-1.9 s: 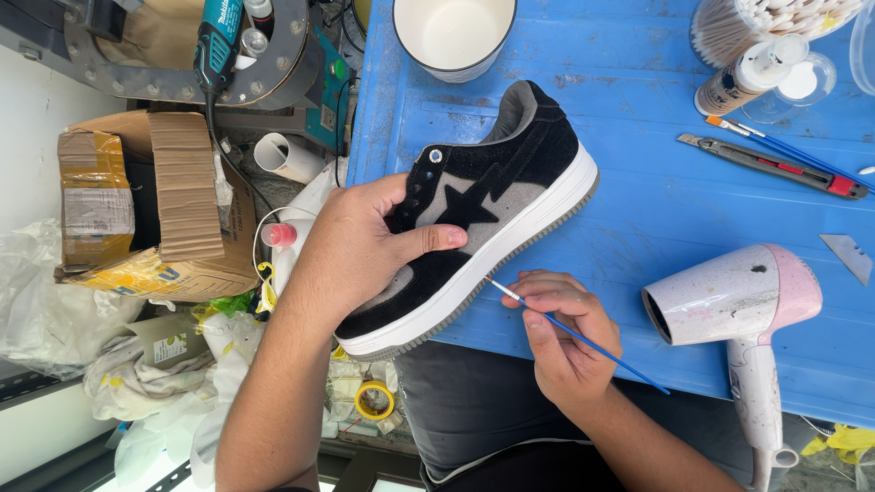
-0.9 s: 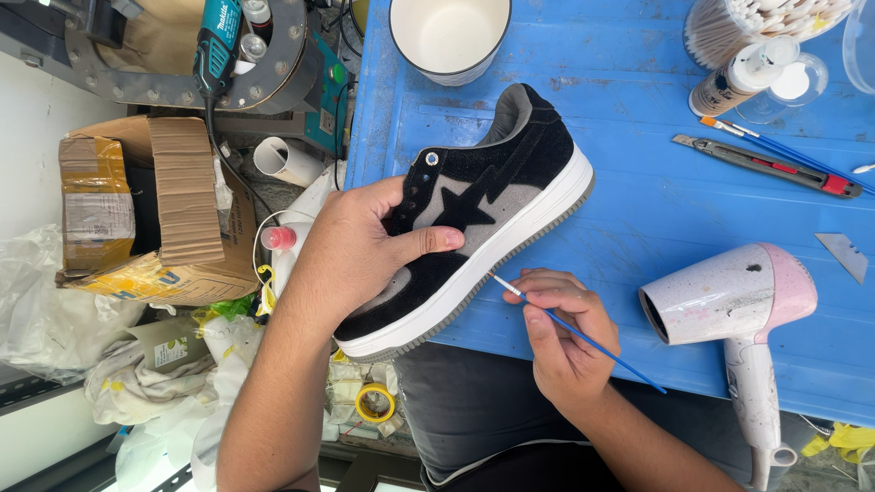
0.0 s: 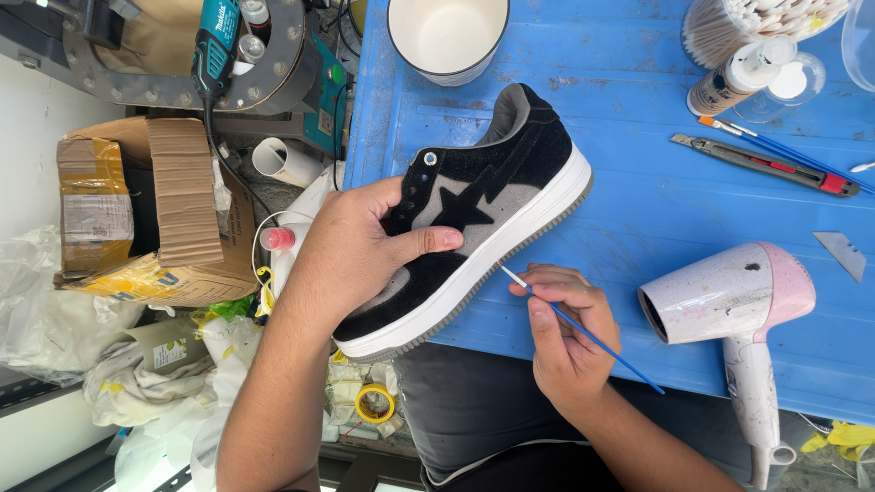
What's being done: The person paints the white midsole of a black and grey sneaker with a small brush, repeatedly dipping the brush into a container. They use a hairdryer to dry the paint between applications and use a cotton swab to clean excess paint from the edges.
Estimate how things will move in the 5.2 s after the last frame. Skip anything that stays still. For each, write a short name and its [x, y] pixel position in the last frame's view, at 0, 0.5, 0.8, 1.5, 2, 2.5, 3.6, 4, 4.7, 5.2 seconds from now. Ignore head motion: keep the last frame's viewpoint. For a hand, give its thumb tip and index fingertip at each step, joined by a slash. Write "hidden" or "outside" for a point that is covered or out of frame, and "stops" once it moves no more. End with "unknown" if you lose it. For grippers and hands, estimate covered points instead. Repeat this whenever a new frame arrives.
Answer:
thin blue paintbrush: [580, 328] [573, 336] [571, 339] outside outside [853, 349] [584, 320] [585, 319] [581, 323] [579, 325]
right hand: [533, 299]/[539, 291] [522, 311]/[528, 303] [520, 314]/[524, 305] [872, 157]/[873, 147] [852, 105]/[839, 107] [804, 338]/[793, 317] [541, 306]/[539, 299] [543, 303]/[541, 296] [537, 308]/[535, 300] [534, 309]/[532, 303]

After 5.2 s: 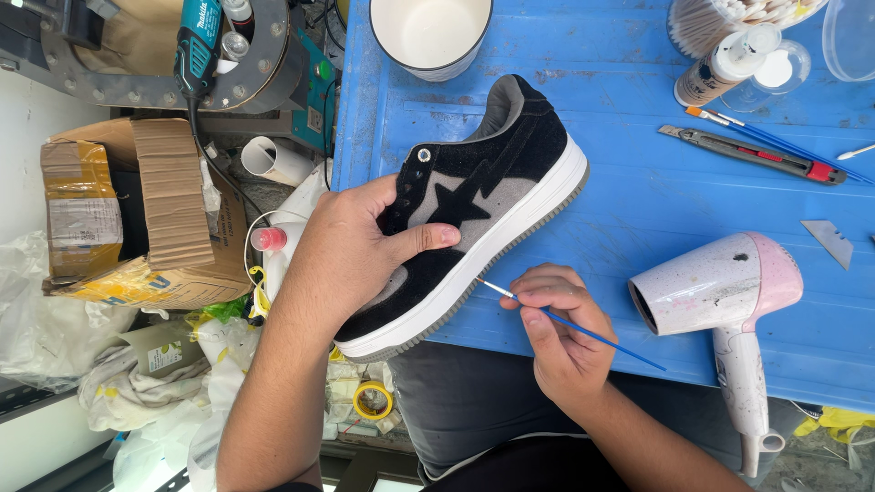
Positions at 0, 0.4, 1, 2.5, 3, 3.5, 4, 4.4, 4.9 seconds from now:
black and grey sneaker: [465, 223] [464, 223] [464, 224] [464, 225] [464, 225] [465, 227] [463, 234] [452, 236] [460, 225]
thin blue paintbrush: [571, 324] [575, 320] [576, 318] [585, 316] [585, 319] [602, 334] outside outside outside
left hand: [457, 237]/[430, 210] [458, 237]/[430, 211] [459, 237]/[433, 210] [457, 238]/[437, 212] [458, 239]/[436, 211] [459, 240]/[436, 208] [450, 244]/[430, 211] [440, 245]/[416, 216] [445, 239]/[429, 207]
right hand: [526, 309]/[524, 303] [530, 303]/[527, 295] [533, 301]/[528, 292] [545, 292]/[543, 280] [545, 293]/[543, 282] [566, 314]/[567, 300] outside [872, 55]/[863, 61] outside

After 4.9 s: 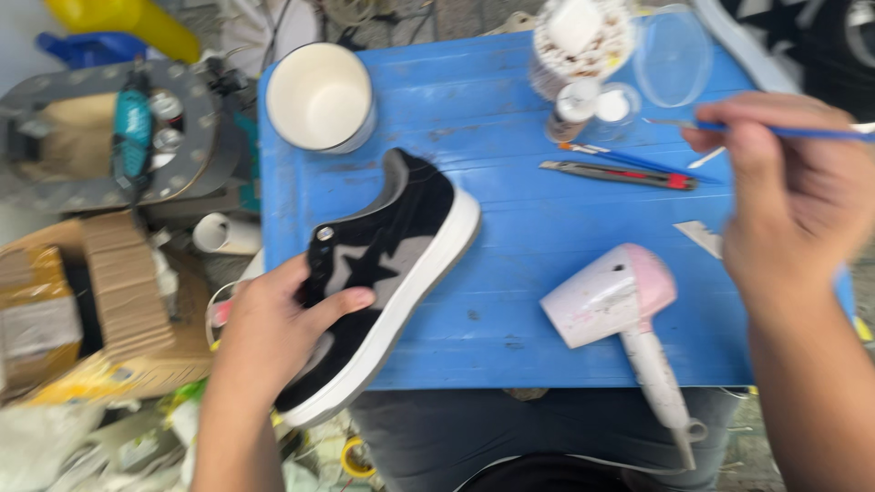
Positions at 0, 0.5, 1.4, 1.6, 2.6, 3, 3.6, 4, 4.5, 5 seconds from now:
thin blue paintbrush: [766, 130] [536, 377] [516, 347] [514, 347] [513, 346] [516, 342] [513, 348] [510, 348] stops
right hand: [732, 134]/[723, 130] [502, 350]/[512, 340] [483, 320]/[493, 315] [479, 321]/[488, 315] [479, 321]/[487, 316] [483, 317]/[492, 312] [480, 322]/[488, 317] [473, 323]/[483, 320] [474, 322]/[482, 319] [467, 328]/[475, 325]

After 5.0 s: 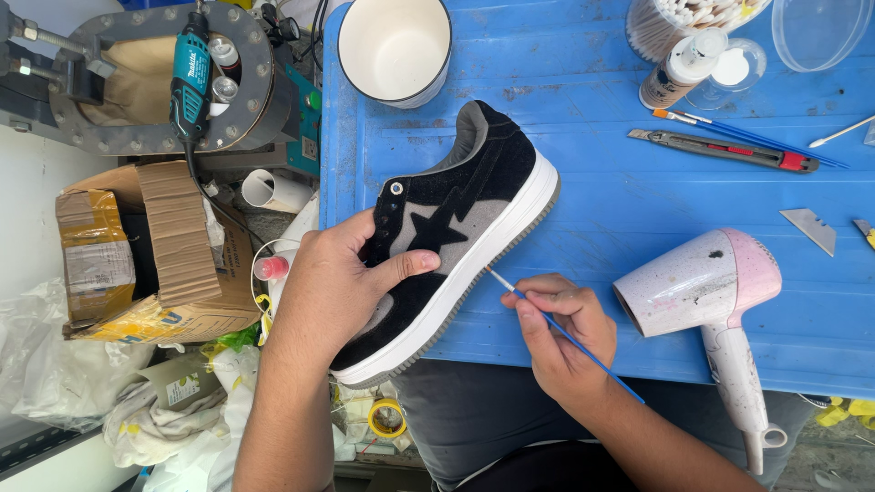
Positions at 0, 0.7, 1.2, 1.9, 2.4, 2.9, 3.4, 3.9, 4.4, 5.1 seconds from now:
thin blue paintbrush: [565, 333] [564, 335] [567, 331] [549, 351] [551, 349] [550, 350] [552, 347] [552, 350] [699, 415] [813, 186]
right hand: [522, 305]/[533, 302] [522, 305]/[532, 302] [526, 300]/[539, 297] [503, 328]/[514, 321] [505, 325]/[516, 318] [504, 325]/[514, 318] [507, 324]/[518, 317] [505, 325]/[516, 318] [648, 378]/[660, 364] [692, 358]/[760, 312]

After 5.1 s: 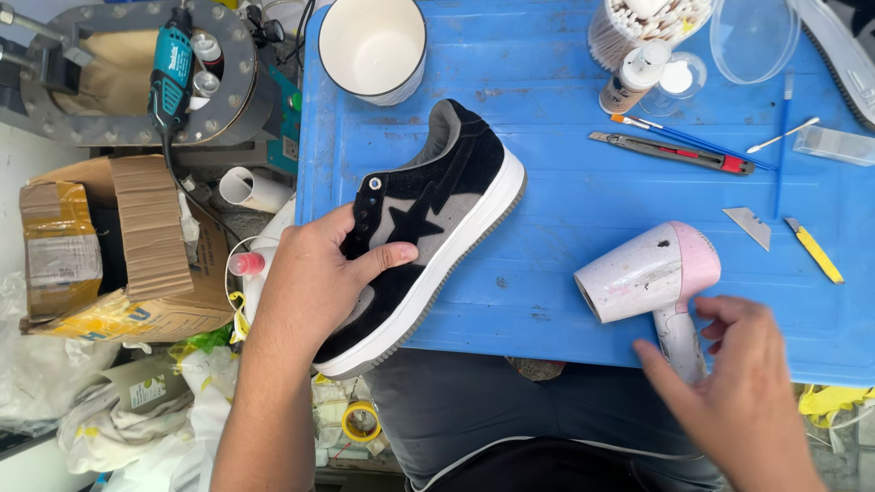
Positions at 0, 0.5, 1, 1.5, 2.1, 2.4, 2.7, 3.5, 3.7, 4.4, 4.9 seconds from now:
white and pink hairdryer: [658, 275] [592, 312] [575, 306] [586, 289] [559, 298] [545, 314] [560, 291] [566, 289] [570, 285] [561, 287] [558, 289]
right hand: [651, 351]/[710, 308] [638, 389]/[644, 320] [619, 363]/[637, 315] [578, 351]/[608, 298] [560, 345]/[563, 311] [547, 356]/[550, 323] [549, 339]/[560, 308] [547, 336]/[558, 306] [549, 334]/[560, 303] [543, 336]/[552, 306] [541, 338]/[550, 308]

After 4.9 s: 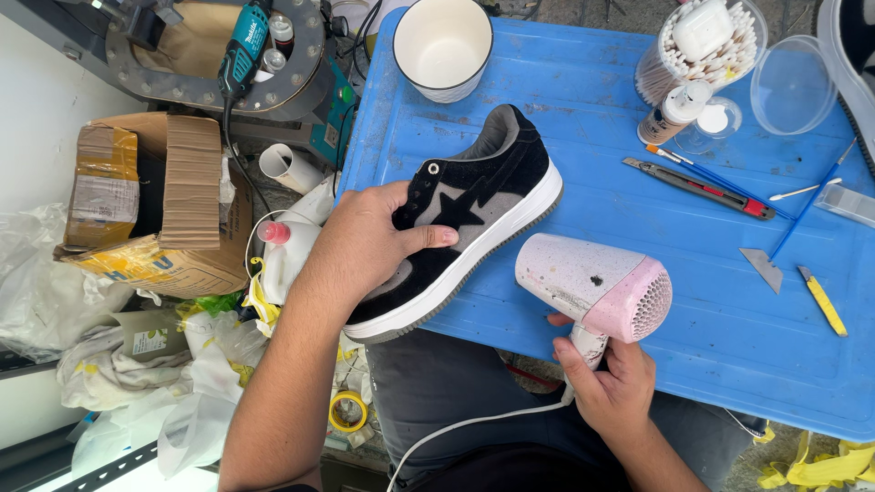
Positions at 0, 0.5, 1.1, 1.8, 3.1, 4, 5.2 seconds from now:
black and grey sneaker: [459, 223] [459, 223] [459, 222] [458, 222] [460, 222] [486, 247] [474, 265]
white and pink hairdryer: [595, 288] [591, 289] [575, 297] [570, 297] [580, 299] [806, 338] [854, 284]
left hand: [455, 240]/[434, 208] [456, 240]/[435, 208] [455, 237]/[434, 210] [456, 238]/[436, 210] [457, 237]/[432, 215] [519, 280]/[473, 254] [423, 121]/[368, 54]
right hand: [559, 342]/[572, 315] [559, 342]/[571, 314] [551, 349]/[568, 325] [547, 350]/[566, 324] [558, 352]/[595, 318] [808, 411]/[861, 373] [775, 97]/[778, 70]

